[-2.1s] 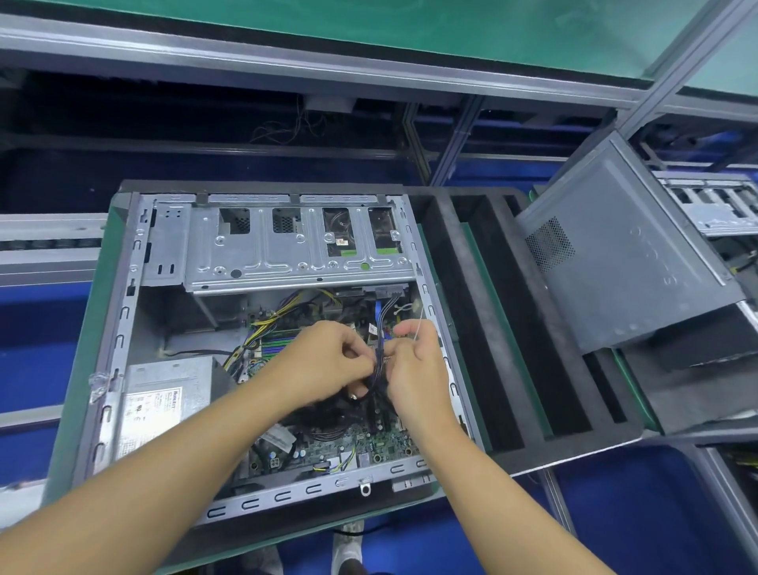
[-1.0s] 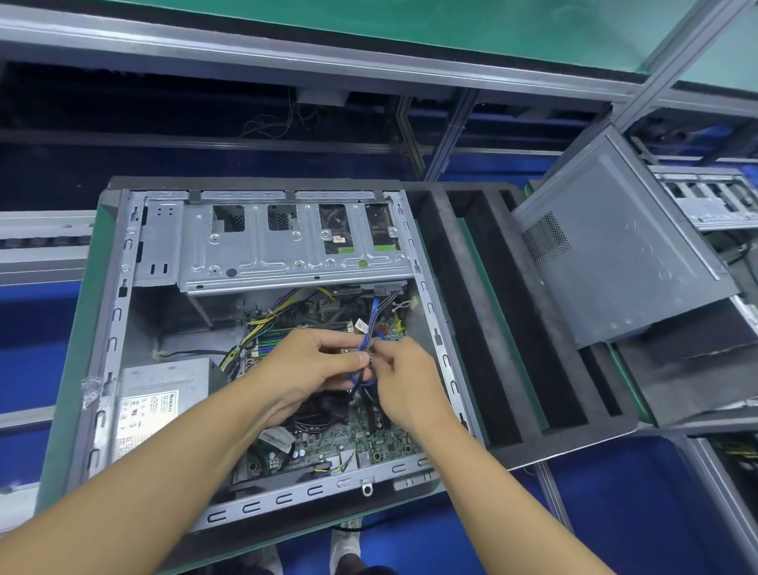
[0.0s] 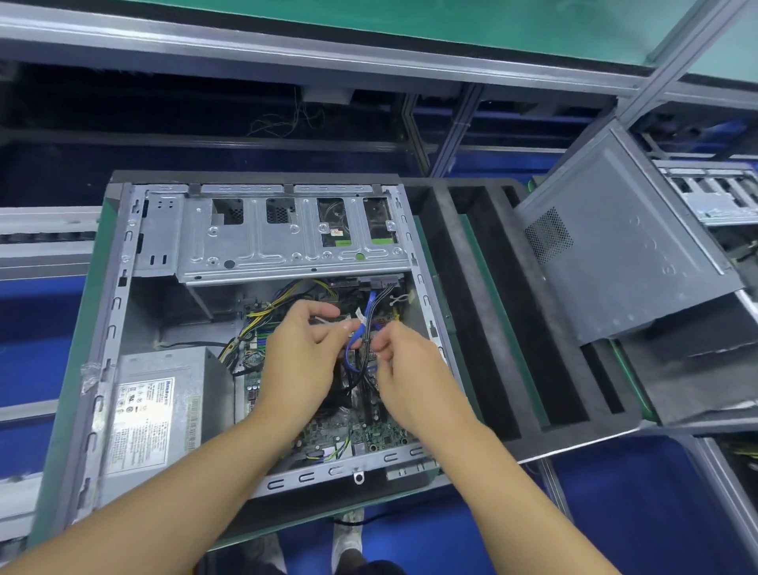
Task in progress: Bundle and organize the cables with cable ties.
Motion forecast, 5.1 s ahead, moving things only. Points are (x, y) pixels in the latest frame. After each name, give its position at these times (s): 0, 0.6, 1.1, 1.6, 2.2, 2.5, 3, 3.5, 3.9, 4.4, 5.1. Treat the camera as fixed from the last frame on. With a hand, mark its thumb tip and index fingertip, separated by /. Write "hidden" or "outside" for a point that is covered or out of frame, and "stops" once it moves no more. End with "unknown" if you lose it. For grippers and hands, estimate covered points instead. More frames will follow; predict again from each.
white cable tie: (346, 325) (361, 322) (368, 316) (377, 319) (373, 324) (370, 325) (372, 324) (377, 325) (376, 327) (375, 325) (366, 324)
blue and black cable bundle: (361, 333) (352, 353) (360, 344) (362, 348) (360, 348) (360, 348) (362, 351) (367, 354) (366, 355) (366, 356) (359, 359)
left hand: (351, 320)/(341, 314) (346, 324)/(346, 318) (363, 326)/(366, 313) (369, 324)/(373, 317) (368, 323)/(374, 328) (369, 326)/(370, 329) (365, 328)/(369, 320) (369, 331)/(372, 325) (370, 333)/(372, 329) (369, 331)/(371, 327) (369, 332)/(370, 318)
right hand: (383, 352)/(372, 347) (367, 338)/(361, 317) (378, 322)/(368, 318) (379, 321)/(370, 318) (377, 326)/(368, 323) (372, 329)/(369, 322) (378, 325)/(373, 318) (383, 322)/(377, 318) (382, 324)/(377, 319) (384, 323)/(376, 318) (376, 327)/(372, 326)

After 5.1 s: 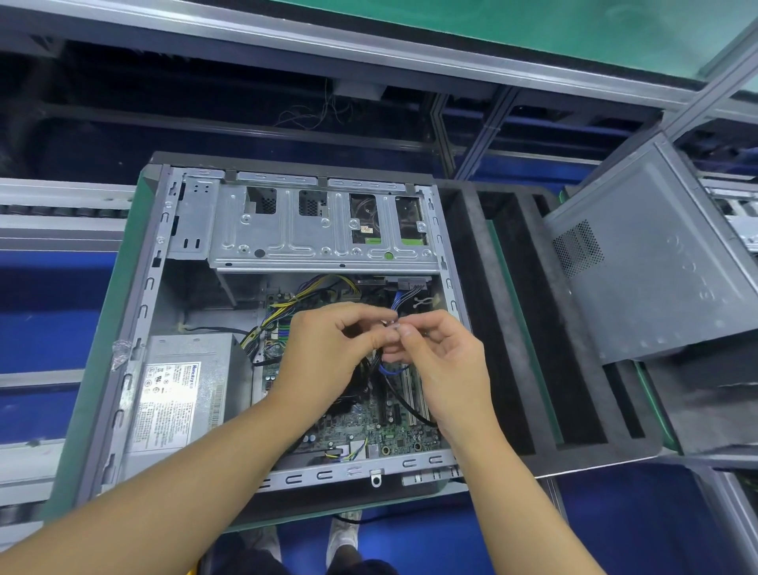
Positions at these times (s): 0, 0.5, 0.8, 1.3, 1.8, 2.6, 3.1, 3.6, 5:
white cable tie: (393, 325) (409, 335) (406, 327) (407, 320) (405, 326) (392, 345) (383, 336) (393, 341) hidden
blue and black cable bundle: (384, 359) (391, 358) (393, 358) (399, 342) (394, 339) (396, 345) (382, 336) (391, 332) (398, 328)
left hand: (397, 333)/(399, 319) (409, 339)/(409, 328) (412, 327)/(408, 319) (394, 332)/(386, 335) (386, 342)/(381, 336) (390, 351)/(380, 344) (378, 342)/(374, 329) (373, 341)/(370, 333) (371, 369)/(373, 370)
right hand: (403, 329)/(399, 327) (417, 329)/(408, 334) (413, 322)/(408, 328) (440, 302)/(429, 308) (457, 300)/(450, 302) (400, 317)/(409, 356) (405, 336)/(403, 335) (420, 356)/(402, 311) (383, 354)/(391, 362)

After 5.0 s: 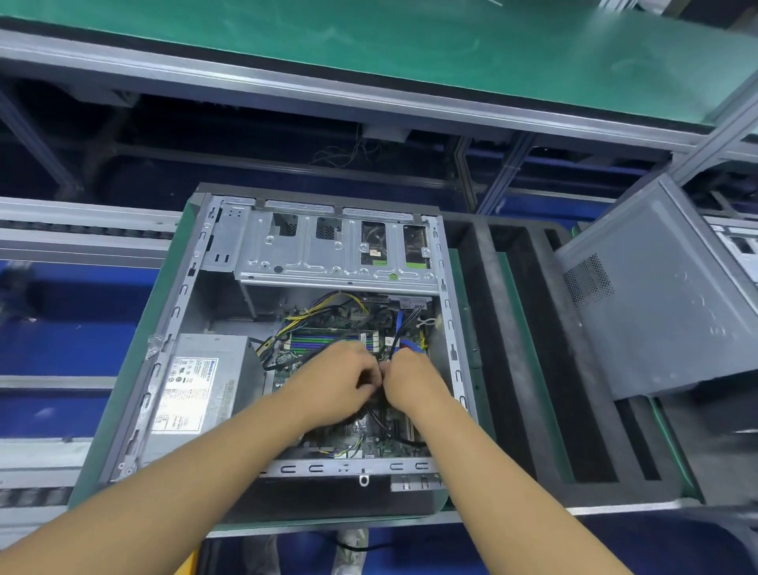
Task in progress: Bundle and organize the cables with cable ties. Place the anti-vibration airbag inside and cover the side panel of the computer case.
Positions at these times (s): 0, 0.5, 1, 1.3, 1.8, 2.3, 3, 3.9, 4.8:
left hand: (370, 380)/(372, 382) (339, 329)/(340, 337) (427, 339)/(436, 343) (442, 334)/(451, 340) (85, 405)/(118, 370) unknown
right hand: (384, 369)/(392, 378) (372, 351)/(389, 338) (424, 375)/(422, 361) (444, 373)/(431, 362) (151, 399)/(112, 394) unknown

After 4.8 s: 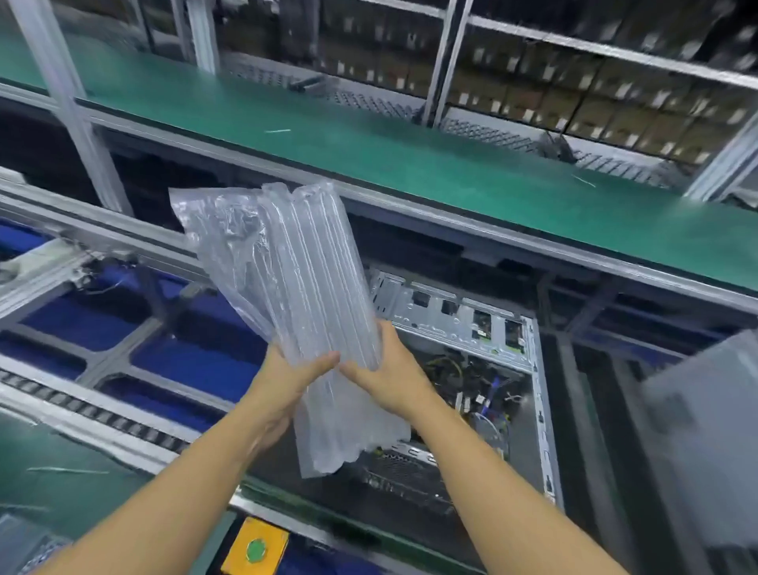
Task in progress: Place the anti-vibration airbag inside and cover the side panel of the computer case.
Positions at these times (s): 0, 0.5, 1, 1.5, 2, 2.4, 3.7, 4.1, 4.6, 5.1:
clear ribbed airbag: (308, 320) (388, 295) (463, 325) (435, 371) (437, 389) (432, 396) (433, 402) (432, 401) (427, 392) (422, 392)
left hand: (341, 355)/(321, 329) (448, 327)/(407, 319) (483, 339)/(482, 344) (409, 331)/(382, 303) (423, 322)/(410, 302) (415, 327)/(390, 333) (441, 414)/(469, 381) (458, 424)/(480, 392) (465, 396)/(473, 361) (469, 404)/(474, 360)
right hand: (341, 361)/(364, 322) (401, 361)/(420, 306) (469, 364)/(468, 325) (452, 413)/(453, 349) (460, 438)/(456, 383) (459, 439)/(461, 390) (454, 445)/(470, 396) (462, 453)/(487, 408) (453, 428)/(467, 386) (449, 432)/(469, 386)

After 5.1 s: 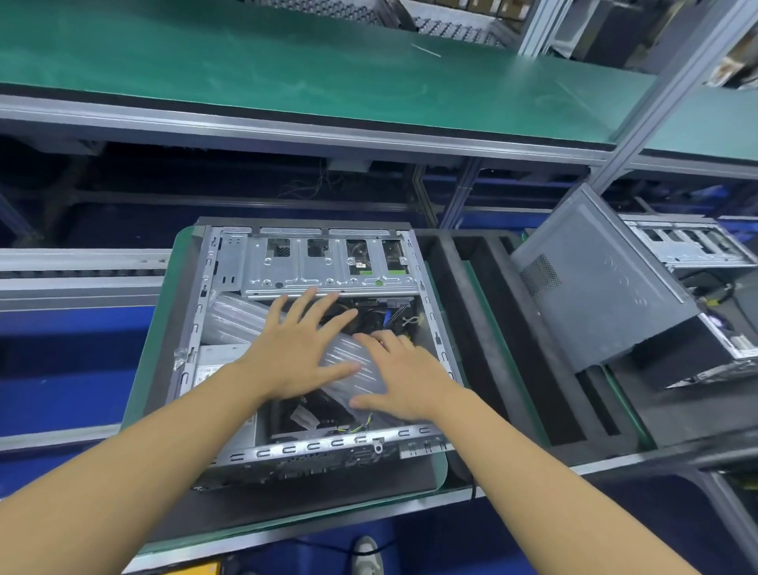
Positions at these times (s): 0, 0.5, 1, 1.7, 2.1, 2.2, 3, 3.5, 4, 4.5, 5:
gray vented side panel: (597, 281) (597, 281) (597, 281) (579, 276) (595, 251) (567, 235) (311, 309) (318, 373) (316, 342) stops
left hand: (358, 361)/(353, 304) (452, 340)/(463, 343) (542, 344)/(553, 345) (532, 319)/(537, 314) (483, 241)/(478, 249) (479, 209)/(465, 231) (214, 354)/(239, 314) (196, 345)/(214, 340) (202, 294)/(199, 304) (245, 298)/(226, 269) (299, 490)/(336, 366)
right hand: (347, 394)/(358, 331) (468, 367)/(459, 355) (623, 360)/(626, 350) (613, 284)/(615, 286) (646, 250)/(644, 251) (637, 244)/(631, 245) (424, 310)/(449, 280) (431, 329)/(438, 351) (431, 306)/(441, 306) (394, 323)/(420, 292) (390, 330)/(404, 294)

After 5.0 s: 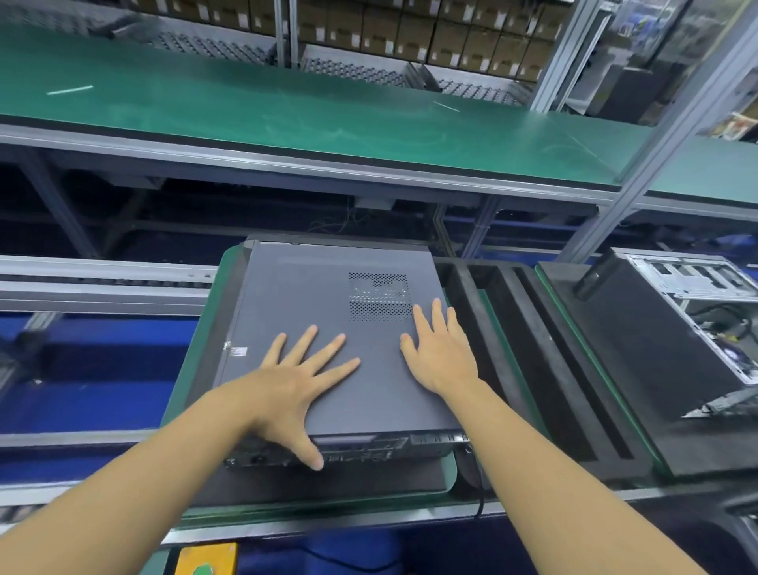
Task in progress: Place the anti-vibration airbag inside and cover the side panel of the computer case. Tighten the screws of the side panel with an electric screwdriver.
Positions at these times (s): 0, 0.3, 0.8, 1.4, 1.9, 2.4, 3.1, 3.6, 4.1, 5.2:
gray vented side panel: (338, 338) (340, 341) (338, 345) (336, 337) (338, 334) (342, 331) (339, 328) (339, 330) (339, 332) (353, 346)
left hand: (319, 461)/(357, 355) (289, 422)/(372, 391) (302, 463)/(355, 405) (305, 442)/(323, 366) (289, 327)/(273, 290) (218, 320)/(234, 305) (240, 338)/(252, 327) (234, 343)/(231, 325) (252, 366)/(225, 326) (417, 446)/(408, 391)
right hand: (405, 333)/(419, 304) (403, 345)/(410, 313) (397, 349)/(403, 316) (406, 342)/(414, 311) (397, 334)/(414, 302) (397, 330)/(415, 300) (313, 435)/(293, 375) (319, 424)/(303, 378) (319, 433)/(308, 372) (523, 445)/(508, 433)

